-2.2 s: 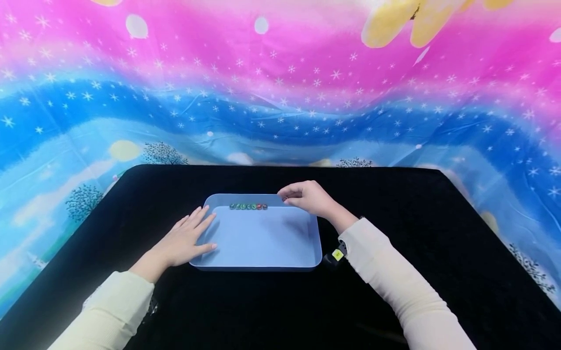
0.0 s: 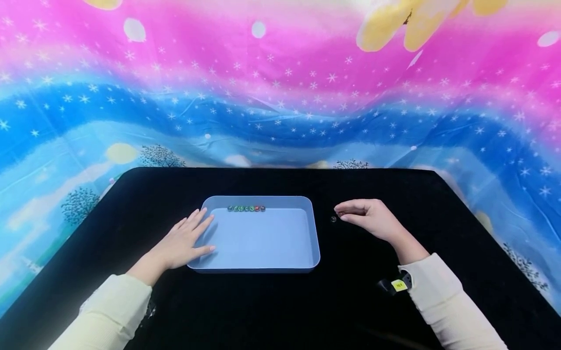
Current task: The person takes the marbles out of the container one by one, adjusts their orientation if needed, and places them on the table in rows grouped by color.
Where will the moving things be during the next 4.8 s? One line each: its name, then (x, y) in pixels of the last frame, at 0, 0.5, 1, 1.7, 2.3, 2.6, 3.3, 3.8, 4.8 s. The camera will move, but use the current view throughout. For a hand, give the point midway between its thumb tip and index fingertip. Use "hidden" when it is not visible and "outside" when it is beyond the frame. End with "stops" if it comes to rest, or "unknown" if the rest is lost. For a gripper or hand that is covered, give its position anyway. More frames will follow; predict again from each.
red glass marble: (337, 214) (353, 215) (369, 215) (381, 217) (384, 217) stops
right hand: (342, 213) (358, 215) (373, 215) (385, 217) (387, 216) (388, 217) (388, 218) (391, 216) (388, 219)

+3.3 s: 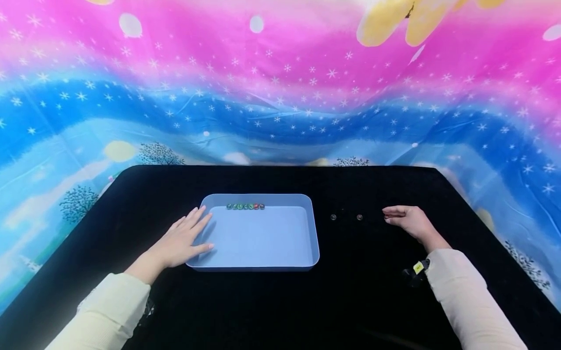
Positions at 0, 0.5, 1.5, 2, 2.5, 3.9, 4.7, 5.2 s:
right hand: (389, 216) (391, 214) (388, 218) (366, 225) (347, 230) (289, 201) (273, 194) (266, 196)

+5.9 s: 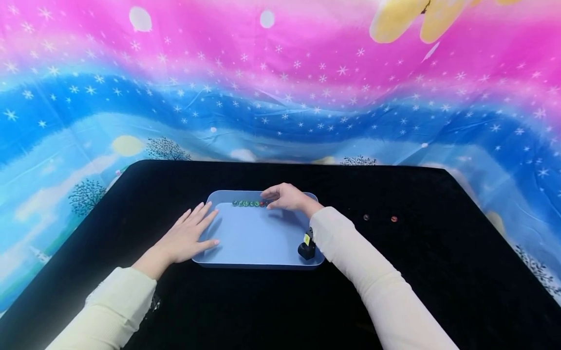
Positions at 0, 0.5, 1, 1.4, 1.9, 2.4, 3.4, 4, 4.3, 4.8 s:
dark glass marble: (267, 204) (267, 204) (267, 204) (268, 204) (269, 199) (273, 195) (292, 196) (307, 205) (313, 208) (326, 212)
right hand: (266, 202) (265, 207) (269, 208) (273, 208) (274, 201) (274, 196) (294, 196) (309, 204) (316, 208) (329, 211)

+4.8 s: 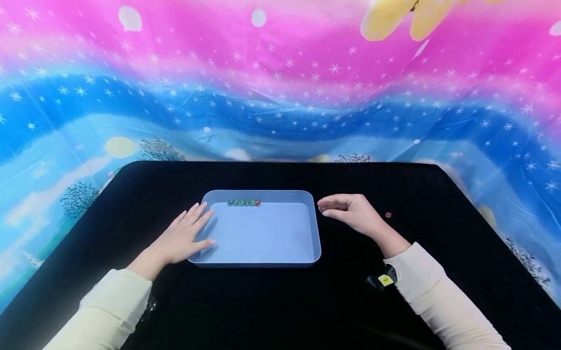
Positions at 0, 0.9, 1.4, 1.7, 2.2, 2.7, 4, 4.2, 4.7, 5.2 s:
dark glass marble: (321, 210) (351, 210) (371, 208) (383, 207) (396, 208) (405, 210) (408, 213) stops
right hand: (324, 208) (355, 209) (379, 207) (391, 208) (402, 208) (410, 210) (412, 212) (413, 211) (416, 208) (420, 215)

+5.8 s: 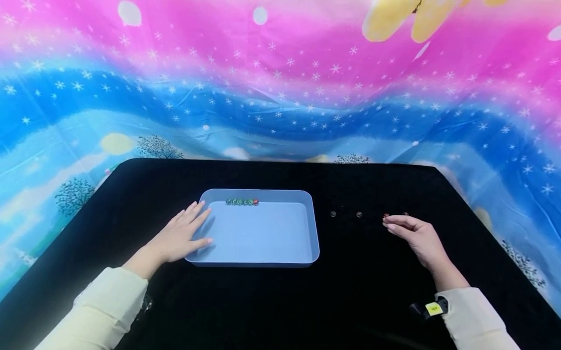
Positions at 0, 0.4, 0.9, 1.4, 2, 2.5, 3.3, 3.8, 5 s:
right hand: (391, 223) (369, 224) (343, 218) (317, 209) (292, 197) (277, 192) (260, 192) (256, 198) (258, 205)

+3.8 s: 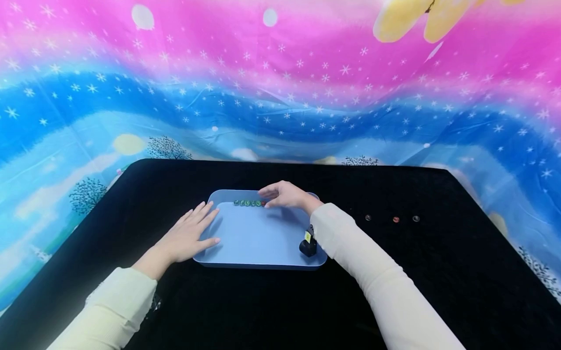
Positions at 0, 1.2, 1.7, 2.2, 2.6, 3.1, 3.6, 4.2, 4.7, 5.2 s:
red glass marble: (264, 204) (263, 204) (267, 206) (272, 200) (278, 201) (299, 205) (328, 210) (359, 216) (387, 219) (409, 216)
right hand: (264, 200) (265, 206) (269, 208) (273, 203) (279, 202) (301, 206) (331, 210) (362, 216) (391, 220) (413, 218)

